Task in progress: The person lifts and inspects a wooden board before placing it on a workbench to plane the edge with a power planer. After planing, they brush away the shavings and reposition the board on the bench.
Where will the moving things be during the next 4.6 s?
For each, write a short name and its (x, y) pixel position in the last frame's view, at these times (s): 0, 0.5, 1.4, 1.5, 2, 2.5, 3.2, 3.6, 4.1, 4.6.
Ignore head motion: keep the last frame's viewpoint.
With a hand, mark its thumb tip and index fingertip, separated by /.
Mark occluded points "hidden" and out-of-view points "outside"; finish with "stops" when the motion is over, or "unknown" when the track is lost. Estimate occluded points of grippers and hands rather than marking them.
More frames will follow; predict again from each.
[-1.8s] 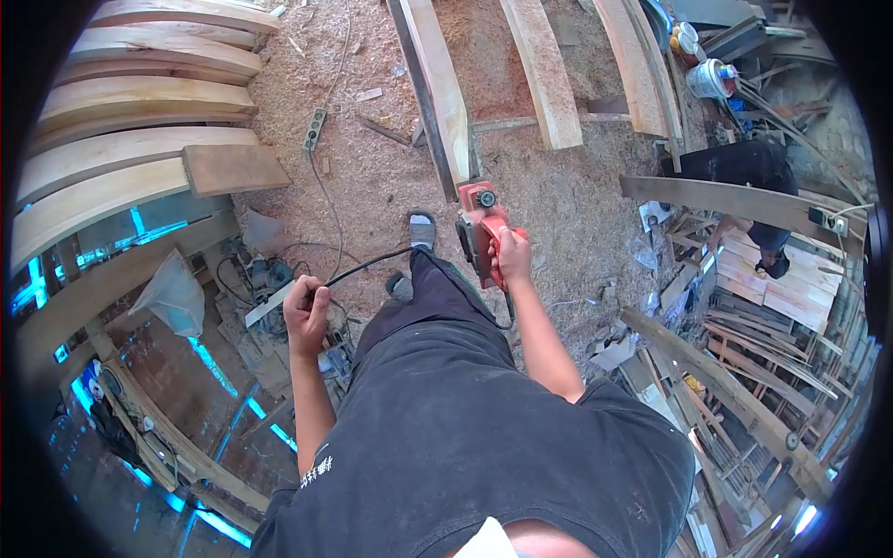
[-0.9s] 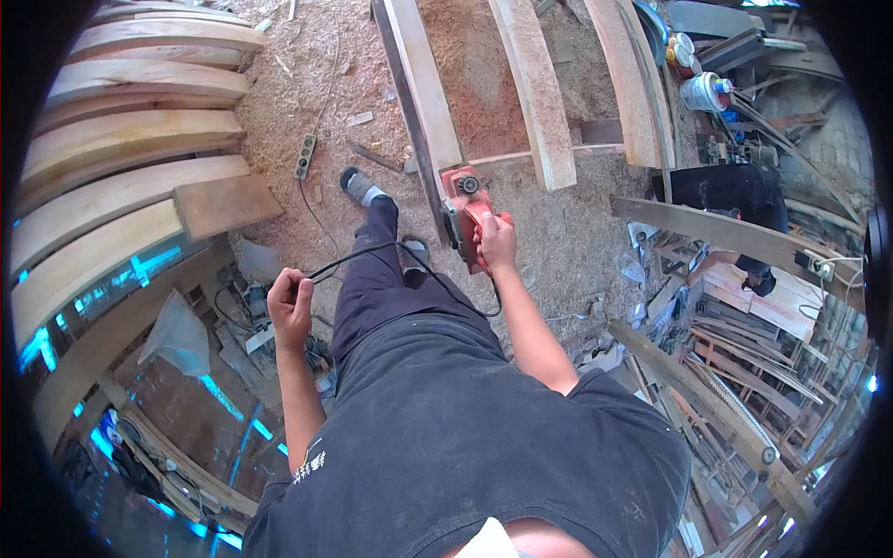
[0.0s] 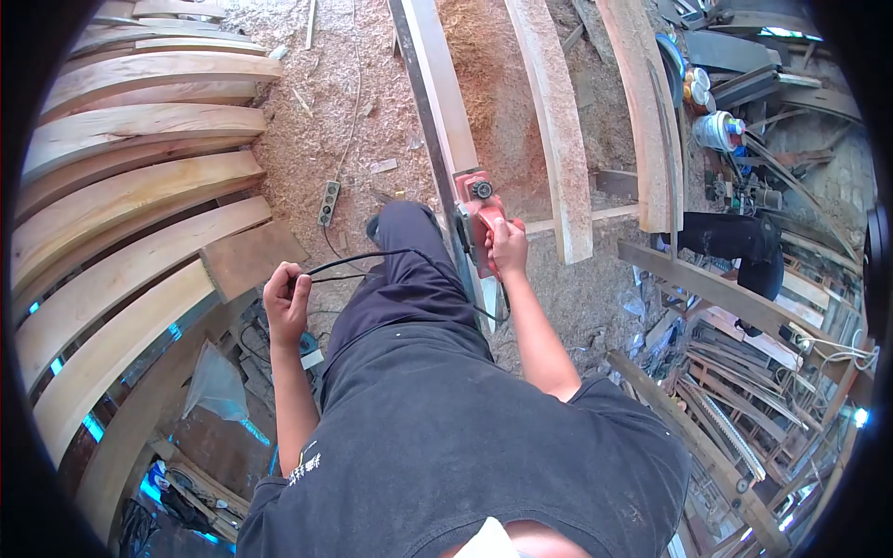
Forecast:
red electric planer: (481, 223) (467, 168) (443, 52) (441, 44) outside outside outside outside outside outside
black power cord: (398, 251) (372, 180) (359, 2) outside outside outside outside outside hidden hidden
left hand: (308, 273)/(302, 282) (279, 197)/(274, 207) (274, 7)/(265, 17) outside/(264, 10) outside outside outside outside unknown
right hand: (498, 218)/(489, 234) (485, 162)/(476, 180) (459, 49)/(449, 68) (456, 40)/(447, 59) outside outside outside outside outside outside

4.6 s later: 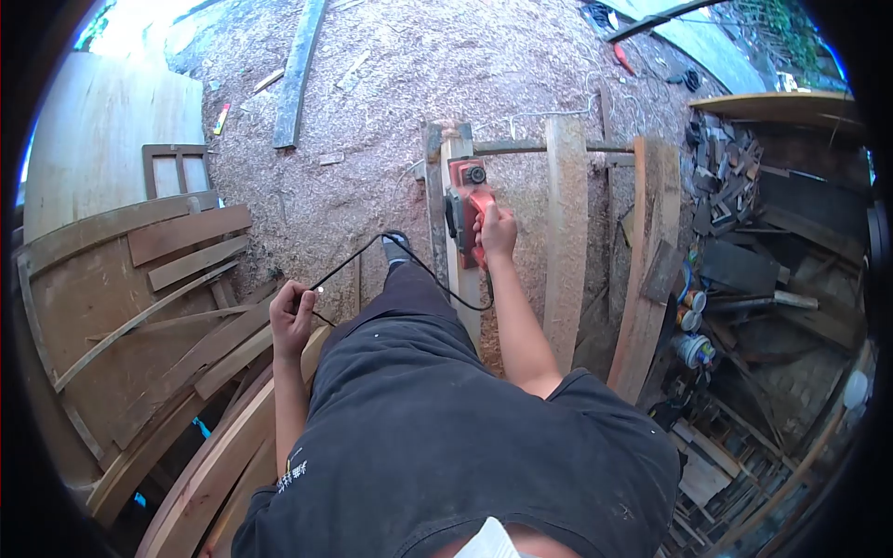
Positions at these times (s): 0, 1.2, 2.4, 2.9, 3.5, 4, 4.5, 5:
red electric planer: (469, 211) (484, 353) (486, 539) outside (500, 555) (525, 513) (526, 503) (522, 517)
black power cord: (384, 234) (360, 435) outside outside outside (488, 530) (490, 516) (502, 524)
left hand: (310, 289)/(310, 299) (300, 452)/(301, 451) outside outside outside (464, 540)/(462, 539) (467, 530)/(463, 527) (473, 531)/(471, 528)
right hand: (491, 202)/(479, 219) (517, 344)/(497, 342) (501, 542)/(493, 539) outside (511, 557)/(504, 556) (532, 516)/(525, 515) (533, 507)/(528, 505) (482, 532)/(484, 526)

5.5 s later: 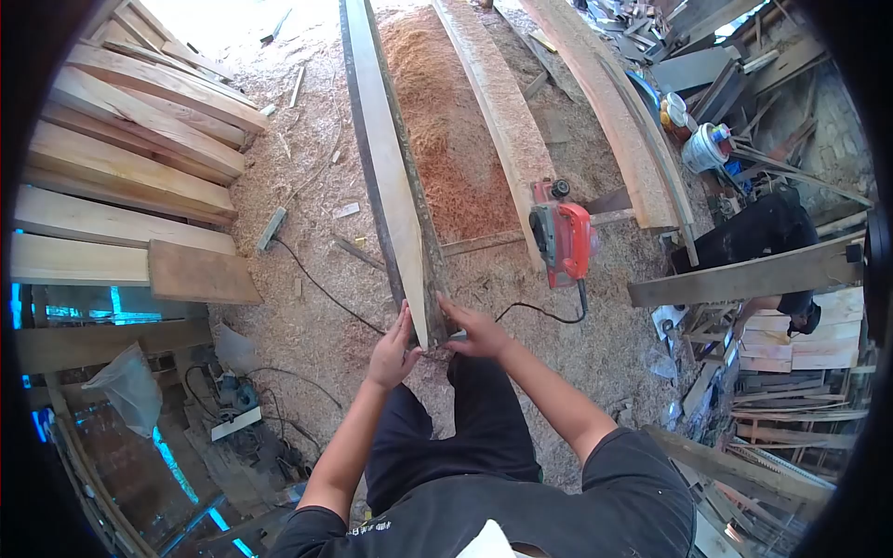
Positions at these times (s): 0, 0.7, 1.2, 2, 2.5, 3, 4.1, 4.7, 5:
long pale board with tapered end: (382, 139) (376, 98) outside outside outside outside (370, 66) (393, 171) (395, 165)

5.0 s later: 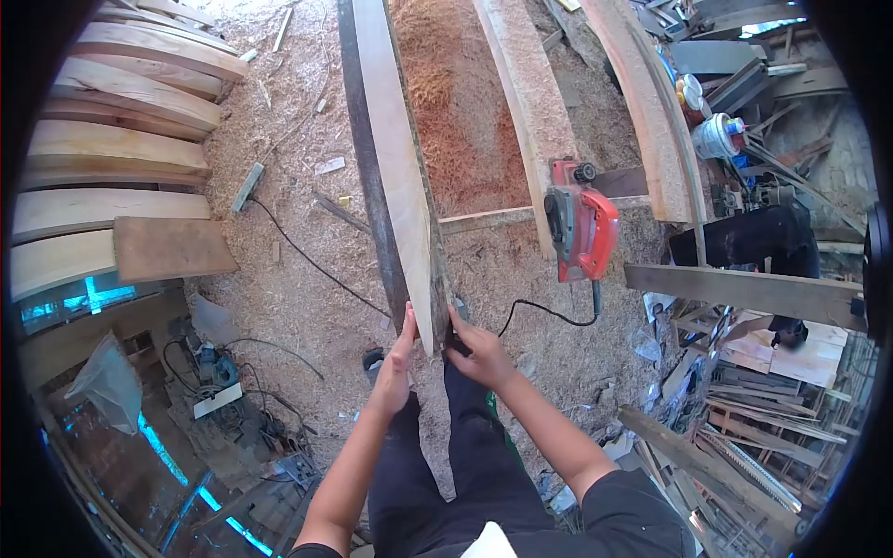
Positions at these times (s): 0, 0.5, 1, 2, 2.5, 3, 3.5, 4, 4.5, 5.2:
long pale board with tapered end: (391, 126) (359, 66) (389, 32) (389, 32) (389, 32) (352, 58) (333, 68) (335, 70) (333, 73) (324, 71)
left hand: (397, 355)/(408, 307) (320, 404)/(367, 374) (160, 532)/(172, 491) (102, 53)/(114, 38) outside outside outside outside outside outside
right hand: (451, 350)/(452, 306) (438, 368)/(448, 315) (372, 494)/(380, 429) outside outside outside outside outside outside outside

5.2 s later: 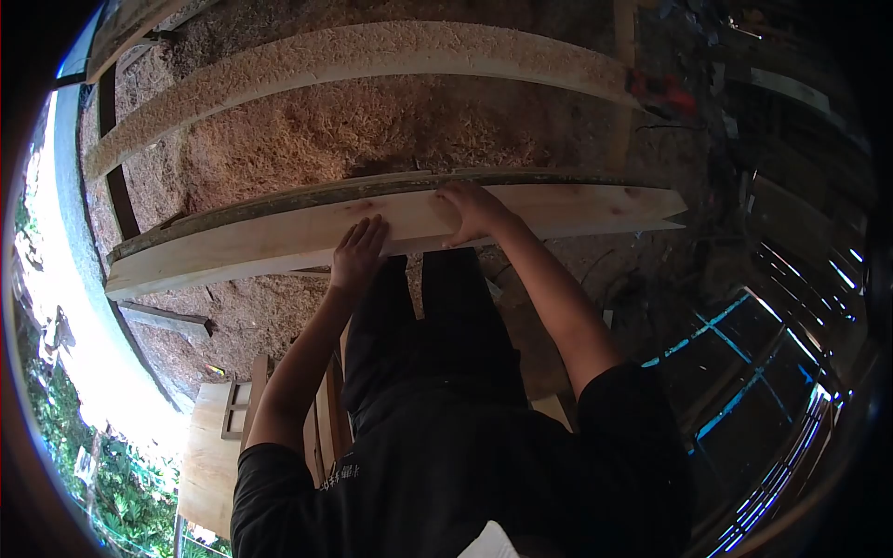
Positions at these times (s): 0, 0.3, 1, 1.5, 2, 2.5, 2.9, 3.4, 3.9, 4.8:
long pale board with tapered end: (412, 223) (400, 226) (403, 216) (404, 213) (375, 219) (338, 226) (342, 224) (337, 220) (308, 173) (305, 146)
left hand: (384, 257)/(385, 225) (354, 260)/(342, 196) (363, 239)/(347, 187) (353, 239)/(340, 183) (327, 244)/(316, 189) (293, 243)/(282, 197) (292, 240)/(285, 197) (285, 239)/(278, 189) (263, 199)/(258, 142) (265, 170)/(261, 119)
right hand: (451, 245)/(441, 194) (449, 248)/(437, 194) (450, 231)/(436, 177) (444, 233)/(438, 176) (400, 242)/(383, 184) (371, 239)/(355, 185) (389, 234)/(374, 179) (387, 228)/(372, 174) (367, 171)/(343, 121) (354, 151)/(335, 107)

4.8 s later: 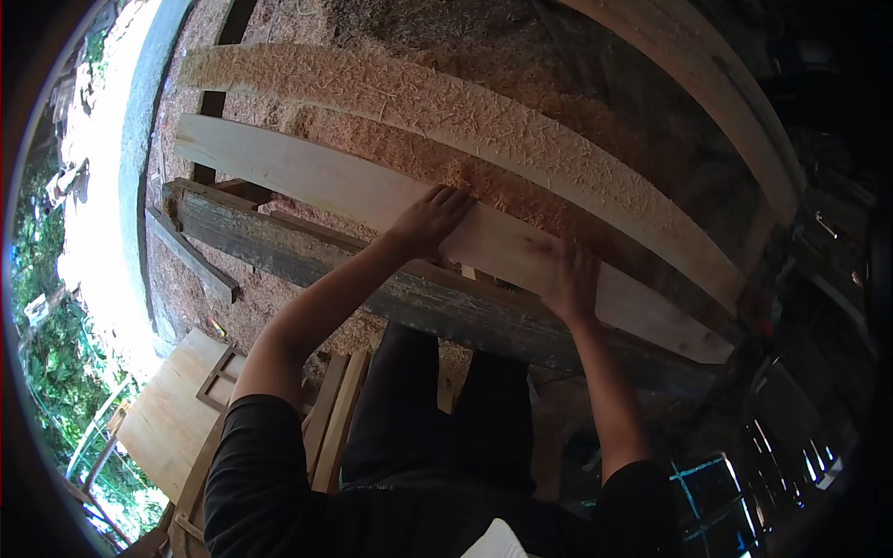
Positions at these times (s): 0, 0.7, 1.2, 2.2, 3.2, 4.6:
long pale board with tapered end: (491, 241) (536, 262) (532, 263) (521, 272) (548, 273) (548, 273)
left hand: (443, 249)/(473, 195) (445, 254)/(472, 201) (438, 245)/(459, 189) (438, 236)/(440, 211) (443, 376)/(448, 357) (542, 538)/(554, 534)
right hand: (544, 286)/(559, 239) (576, 311)/(617, 270) (589, 310)/(622, 271) (588, 296)/(608, 279) (573, 397)/(598, 390) (595, 550)/(607, 549)

